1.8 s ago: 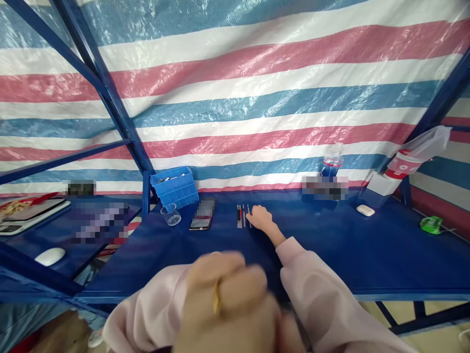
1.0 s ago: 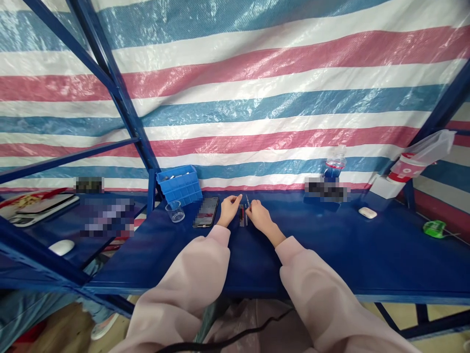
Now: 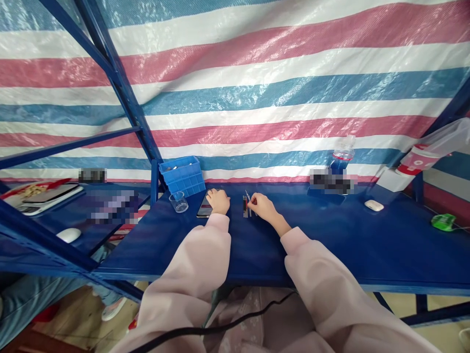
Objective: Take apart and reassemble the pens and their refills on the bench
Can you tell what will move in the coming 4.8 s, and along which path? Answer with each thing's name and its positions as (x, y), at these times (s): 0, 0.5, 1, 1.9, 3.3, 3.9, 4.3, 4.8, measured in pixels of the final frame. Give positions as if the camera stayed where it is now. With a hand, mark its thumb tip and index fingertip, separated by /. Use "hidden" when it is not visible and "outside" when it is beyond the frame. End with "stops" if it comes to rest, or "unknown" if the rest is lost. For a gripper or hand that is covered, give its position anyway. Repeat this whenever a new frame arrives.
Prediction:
blue pen refill: (250, 210) (250, 210) (250, 210) (250, 210) (250, 210) (250, 206) (253, 202) (246, 198)
left hand: (228, 197)/(225, 197) (225, 199)/(216, 190) (222, 201)/(214, 189) (249, 195)/(248, 200) (244, 204)/(239, 205) (243, 205)/(240, 206) (244, 205)/(240, 206) (244, 190)/(241, 196)

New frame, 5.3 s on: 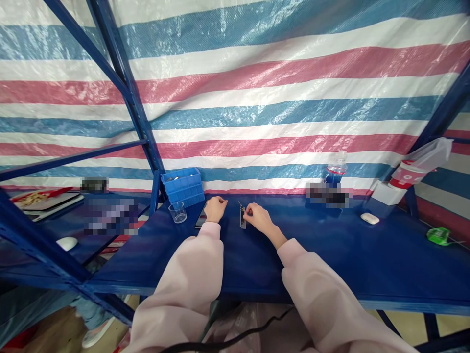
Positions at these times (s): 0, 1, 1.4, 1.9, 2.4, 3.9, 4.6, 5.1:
blue pen refill: (243, 209) (245, 208) (242, 206) (237, 217) (238, 217) hidden hidden hidden
left hand: (228, 201)/(226, 204) (247, 205)/(243, 212) (245, 204)/(244, 210) (237, 211)/(235, 214) (238, 210)/(234, 214) (241, 217)/(238, 220) stops

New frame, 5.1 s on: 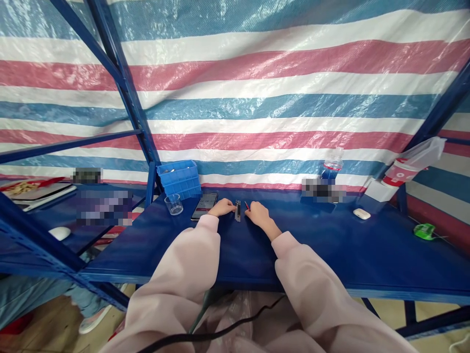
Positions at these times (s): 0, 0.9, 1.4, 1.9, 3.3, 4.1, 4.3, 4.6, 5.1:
red pen refill: (246, 209) (239, 202) (239, 203) (242, 201) (243, 197) (241, 197) (241, 197) (241, 198) (235, 197)
left hand: (237, 208)/(234, 213) (238, 193)/(236, 197) (229, 190)/(230, 193) (224, 204)/(219, 201) (243, 202)/(246, 203) (243, 203)/(245, 205) (244, 202)/(245, 206) (243, 201)/(243, 207) (238, 199)/(235, 203)
right hand: (248, 211)/(250, 210) (242, 207)/(243, 207) (241, 208)/(243, 208) (243, 205)/(245, 206) (244, 202)/(245, 202) stops

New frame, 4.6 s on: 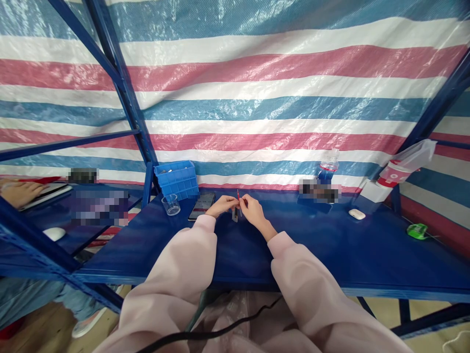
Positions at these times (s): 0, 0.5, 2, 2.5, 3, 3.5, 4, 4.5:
red pen refill: (239, 198) (232, 198) (229, 212) stops
black pen refill: (236, 214) (236, 214) (237, 211) (240, 208) (243, 206) (240, 204) (237, 203) (237, 201)
left hand: (240, 202)/(240, 207) (235, 199)/(232, 204) (232, 208)/(228, 210) (233, 208)/(229, 210) (233, 206)/(229, 210) (233, 198)/(230, 205) (234, 195)/(234, 198) (223, 202)/(220, 204)
right hand: (242, 200)/(241, 204) (241, 203)/(241, 203) (238, 212)/(241, 214) (243, 213)/(242, 210) (246, 213)/(244, 207) (245, 210)/(242, 206) (241, 210)/(237, 205) (242, 208)/(238, 203)

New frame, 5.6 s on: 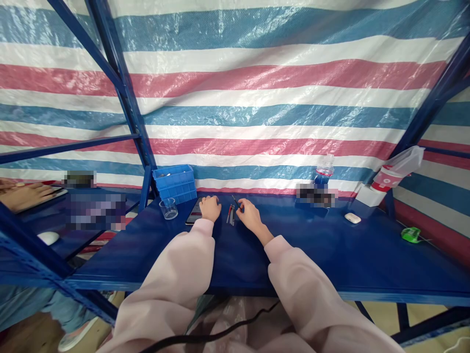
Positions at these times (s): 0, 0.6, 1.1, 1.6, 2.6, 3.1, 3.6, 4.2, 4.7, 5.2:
left hand: (219, 204)/(218, 202) (234, 200)/(233, 207) (231, 207)/(227, 211) (232, 209)/(227, 211) (238, 209)/(232, 213) (241, 210)/(233, 213) (238, 209)/(232, 214) (233, 193)/(236, 201) (235, 195)/(235, 202) (237, 201)/(236, 205)
right hand: (240, 210)/(238, 203) (237, 207)/(237, 200) (238, 213)/(239, 210) (237, 214)/(239, 211) (241, 214)/(242, 214) (242, 218)/(245, 218) (243, 216)/(244, 218) (242, 211)/(242, 214) (242, 211)/(242, 216) (246, 206)/(246, 213)

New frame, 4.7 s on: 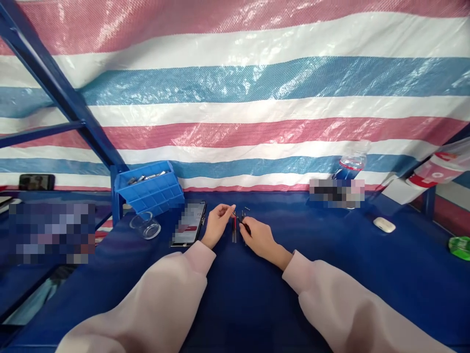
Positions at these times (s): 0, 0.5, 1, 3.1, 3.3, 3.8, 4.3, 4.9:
left hand: (233, 205)/(233, 211) (236, 211)/(234, 213) (243, 214)/(242, 223) (235, 219)/(230, 223) (236, 220)/(231, 224) (236, 220)/(232, 219) (235, 220)/(230, 223) (237, 219)/(232, 226)

